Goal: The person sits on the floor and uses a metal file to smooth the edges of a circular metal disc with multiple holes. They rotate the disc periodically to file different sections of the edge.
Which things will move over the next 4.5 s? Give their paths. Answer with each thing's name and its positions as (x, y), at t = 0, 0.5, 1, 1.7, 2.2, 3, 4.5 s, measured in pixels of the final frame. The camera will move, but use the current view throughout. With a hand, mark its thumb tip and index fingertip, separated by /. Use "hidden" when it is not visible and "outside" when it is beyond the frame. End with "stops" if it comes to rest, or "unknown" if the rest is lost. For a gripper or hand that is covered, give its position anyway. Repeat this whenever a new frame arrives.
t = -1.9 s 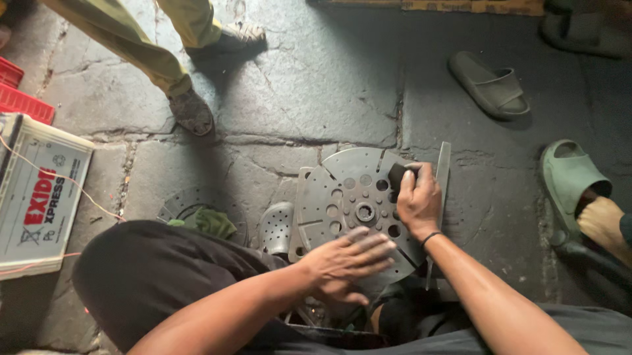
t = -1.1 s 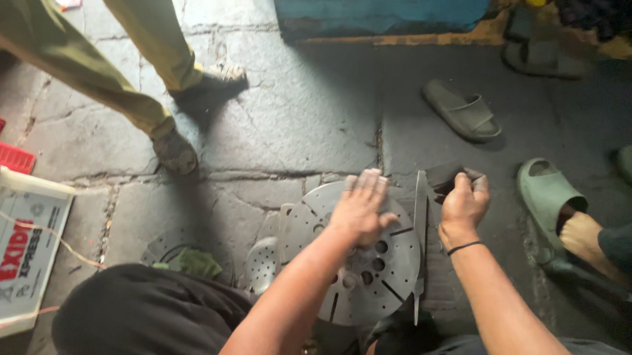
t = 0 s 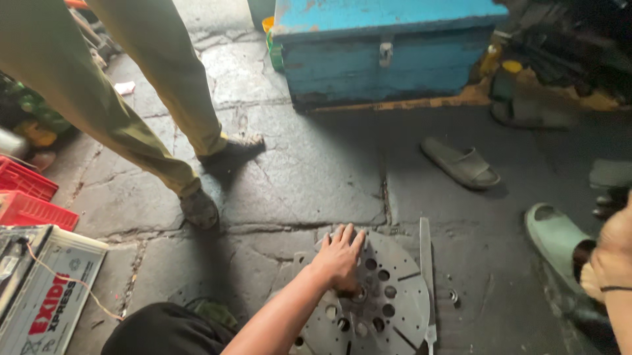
perforated round metal disc: (359, 294) (354, 298) (362, 287) (363, 292) (370, 303) (375, 311) (356, 301)
black sandpaper piece: hidden (546, 183) (520, 182) (476, 201) (453, 209) (419, 221) (469, 257)
left hand: (355, 289)/(360, 229) (352, 289)/(358, 222) (360, 283)/(330, 227) (347, 268)/(312, 233) (299, 246)/(301, 263) (301, 250)/(304, 268) (296, 246)/(297, 263)
right hand: (607, 184)/(602, 184) (565, 198)/(568, 195) (544, 190)/(545, 188) (487, 200)/(493, 199) (379, 257)/(381, 250) (415, 217)/(414, 215) (463, 263)/(458, 257)

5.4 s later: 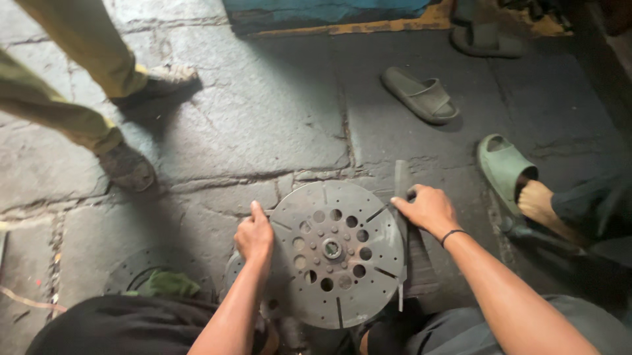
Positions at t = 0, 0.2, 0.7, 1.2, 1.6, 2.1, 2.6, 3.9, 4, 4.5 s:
flat metal file: (402, 234) (401, 231) (419, 224) (382, 236) (349, 247) (358, 248) (367, 257) (357, 242) stops
left hand: (254, 203)/(258, 221) (255, 205)/(259, 221) (255, 201)/(260, 220) (259, 202)/(262, 220) (277, 202)/(256, 222) stops
right hand: (393, 203)/(412, 198) (399, 202)/(419, 201) (426, 182)/(426, 192) (372, 210)/(367, 198) (357, 246)/(338, 214) (342, 238)/(330, 213) (340, 235)/(330, 211) (338, 228)/(326, 212) stops

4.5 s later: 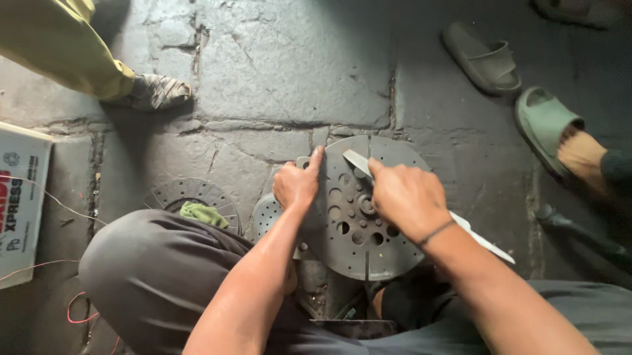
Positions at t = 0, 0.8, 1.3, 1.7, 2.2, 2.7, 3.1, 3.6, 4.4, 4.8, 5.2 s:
flat metal file: (425, 204) (425, 220) (414, 208) (424, 222) (422, 219) (415, 209) (427, 226) (419, 208) (419, 207) (419, 210) (420, 220)

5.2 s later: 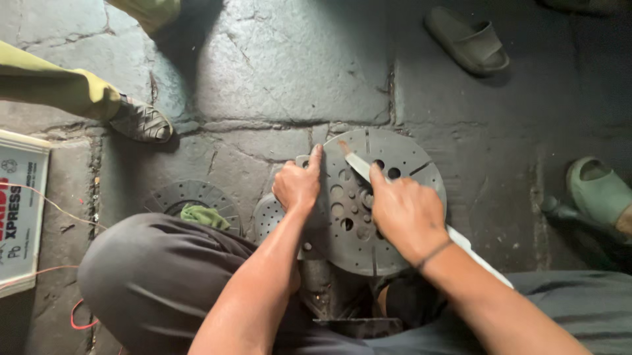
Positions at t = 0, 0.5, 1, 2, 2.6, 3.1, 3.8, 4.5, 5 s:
flat metal file: (425, 218) (433, 193) (479, 193) (455, 191) (452, 189) (448, 193) (444, 215) (484, 184) (454, 169)
left hand: (320, 147)/(296, 168) (311, 152)/(294, 173) (342, 141)/(316, 145) (338, 121)/(329, 130) (367, 133)/(367, 139) (348, 141)/(351, 143) (284, 129)/(282, 138) (311, 142)/(301, 153) (313, 145)/(296, 153)
right hand: (382, 187)/(375, 165) (388, 172)/(381, 154) (448, 182)/(445, 155) (426, 188)/(428, 160) (425, 188)/(429, 163) (423, 193)/(426, 166) (427, 197)/(404, 178) (493, 181)/(441, 126) (414, 165)/(420, 149)

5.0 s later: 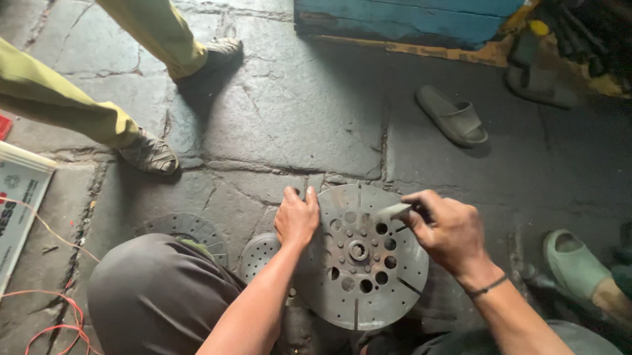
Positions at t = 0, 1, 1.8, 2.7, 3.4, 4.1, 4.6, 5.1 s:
perforated round metal disc: (358, 251) (361, 245) (355, 238) (352, 237) (352, 237) (351, 244) (343, 247) (348, 240)
flat metal file: (434, 219) (439, 133) (405, 118) (384, 114) (372, 121) (370, 122) (376, 141) (417, 230)
left hand: (311, 188)/(294, 194) (318, 191)/(289, 204) (316, 190)/(288, 204) (314, 189)/(283, 203) (312, 191)/(280, 202) (310, 194)/(277, 204) (301, 196)/(276, 203) (304, 191)/(276, 199)
right hand: (401, 212)/(407, 200) (454, 101)/(437, 116) (408, 107)/(393, 126) (387, 108)/(374, 127) (371, 110)/(362, 131) (363, 122)/(357, 135) (366, 137)/(365, 148) (434, 203)/(391, 203)

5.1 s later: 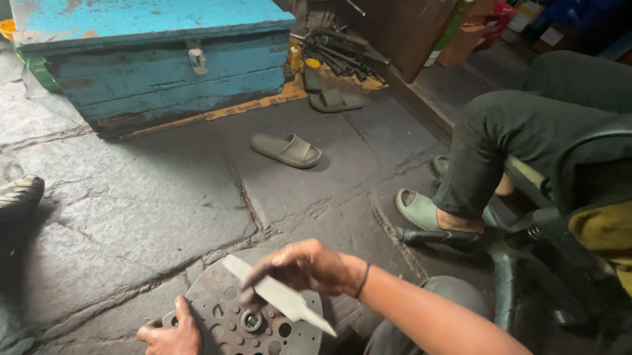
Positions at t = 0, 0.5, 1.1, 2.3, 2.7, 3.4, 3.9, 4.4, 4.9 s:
perforated round metal disc: (252, 320) (235, 334) (247, 327) (258, 314) (259, 314) (256, 318) (256, 311) stops
flat metal file: (275, 294) (273, 288) (278, 306) (278, 317) (273, 313) (279, 325) (265, 315) (272, 328) (270, 318)
left hand: (182, 301)/(153, 330) (189, 316)/(156, 320) (213, 317)/(172, 301) (234, 303)/(185, 289) (231, 298)/(185, 287) (233, 305)/(183, 293) (234, 301)/(175, 287) (230, 299)/(176, 292) (225, 294)/(176, 291)
right hand: (273, 264)/(245, 282) (261, 302)/(266, 296) (267, 320)/(250, 288) (258, 323)/(247, 291) (253, 319)/(246, 290) (258, 330)/(249, 298) (253, 321)/(243, 293) stops

